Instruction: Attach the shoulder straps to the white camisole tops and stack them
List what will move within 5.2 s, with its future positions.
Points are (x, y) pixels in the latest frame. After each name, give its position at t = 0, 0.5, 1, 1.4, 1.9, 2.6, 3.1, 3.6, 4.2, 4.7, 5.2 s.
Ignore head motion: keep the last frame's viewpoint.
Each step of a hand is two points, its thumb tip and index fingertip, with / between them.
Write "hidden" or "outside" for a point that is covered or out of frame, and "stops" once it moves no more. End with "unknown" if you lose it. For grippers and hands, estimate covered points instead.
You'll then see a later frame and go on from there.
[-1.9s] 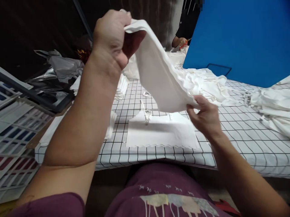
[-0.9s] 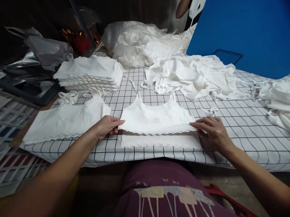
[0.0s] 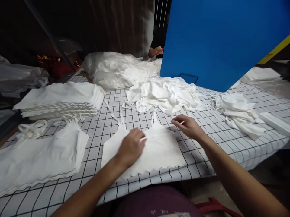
white camisole top with thin straps: (146, 151) (146, 151) (141, 146) (141, 148) (142, 148) (143, 150) stops
left hand: (144, 139)/(145, 141) (164, 134)/(165, 131) (163, 134)/(165, 131) (159, 119)/(164, 124) (166, 126)/(165, 125) (162, 128)/(161, 128) (157, 136)/(154, 134) (155, 141)/(154, 139) (154, 140)/(154, 140) (153, 140)/(151, 140) (156, 140)/(153, 139)
right hand: (172, 122)/(172, 125) (154, 115)/(157, 115) (159, 85)/(160, 83) (167, 112)/(167, 94) (167, 120)/(166, 105) (167, 115)/(159, 111) (159, 128)/(159, 130) (158, 132)/(158, 133) (159, 134)/(159, 136) (155, 134)/(157, 136) (157, 132)/(157, 129)

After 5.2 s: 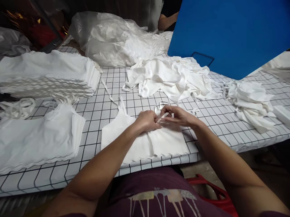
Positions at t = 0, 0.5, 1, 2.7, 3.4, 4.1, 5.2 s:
white camisole top with thin straps: (144, 140) (144, 140) (144, 140) (122, 157) (139, 147) (135, 144) (139, 141)
left hand: (160, 127)/(156, 126) (163, 128)/(156, 126) (170, 125)/(166, 109) (130, 126)/(134, 114) (130, 125)/(133, 112) (132, 126)/(132, 112) (118, 115)/(117, 117)
right hand: (163, 119)/(161, 117) (161, 87)/(164, 83) (155, 96)/(160, 91) (115, 134)/(112, 131) (120, 122)/(128, 122) (154, 167)/(155, 168) (126, 121)/(130, 122)

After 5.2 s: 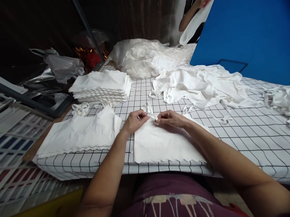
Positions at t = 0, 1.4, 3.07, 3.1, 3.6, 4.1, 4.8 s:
white camisole top with thin straps: (169, 142) (170, 144) (169, 144) (169, 143) (168, 143) (173, 149) (173, 149)
white camisole top with thin straps: hidden hidden hidden hidden hidden (174, 90) (198, 75)
left hand: (150, 117)/(148, 118) (158, 132)/(154, 133) (158, 131)/(156, 131) (158, 131)/(156, 131) (157, 132)/(153, 124) (157, 125)/(156, 120) (184, 98)/(172, 79)
right hand: (157, 122)/(159, 124) (156, 128)/(159, 129) (149, 112)/(151, 110) (148, 109)/(150, 106) (144, 102)/(145, 101) (177, 100)/(178, 95) (206, 48)/(202, 59)

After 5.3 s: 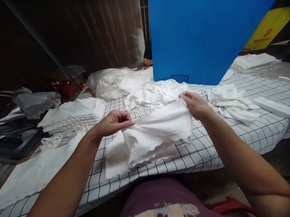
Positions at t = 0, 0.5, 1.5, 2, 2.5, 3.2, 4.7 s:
white camisole top with thin straps: (159, 130) (147, 142) (151, 133) (157, 137) (157, 146) (146, 124) (148, 150)
left hand: (135, 123)/(129, 127) (137, 128)/(134, 133) unknown
right hand: (178, 94)/(178, 99) (153, 136)/(148, 127) (174, 134)/(172, 136) (178, 116)/(181, 118) (156, 130)/(159, 126) unknown

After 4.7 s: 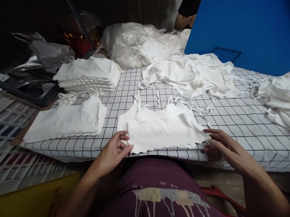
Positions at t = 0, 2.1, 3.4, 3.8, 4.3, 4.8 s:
white camisole top with thin straps: (163, 133) (153, 112) (153, 129) (151, 127) (152, 129) (153, 122)
right hand: (209, 137)/(204, 131) (181, 102)/(185, 103) (189, 136)/(190, 136) (180, 113)/(184, 117) (169, 85)/(169, 87) (203, 45)/(205, 41)

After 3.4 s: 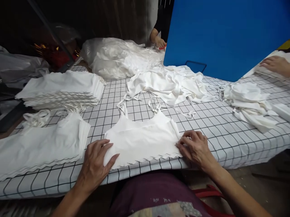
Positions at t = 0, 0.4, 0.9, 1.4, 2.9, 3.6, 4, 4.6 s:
left hand: (116, 153)/(116, 144) (162, 133)/(162, 126) (169, 135)/(168, 124) (168, 132)/(168, 123) (165, 123)/(166, 130) (166, 126)/(166, 127) (165, 124)/(164, 126) (159, 119)/(157, 121)
right hand: (177, 143)/(179, 143) (167, 122)/(170, 125) (154, 95)/(154, 98) (175, 64)/(177, 60) (157, 102)/(156, 99) (184, 133)/(190, 137) (158, 121)/(155, 119) (158, 117)/(159, 117)

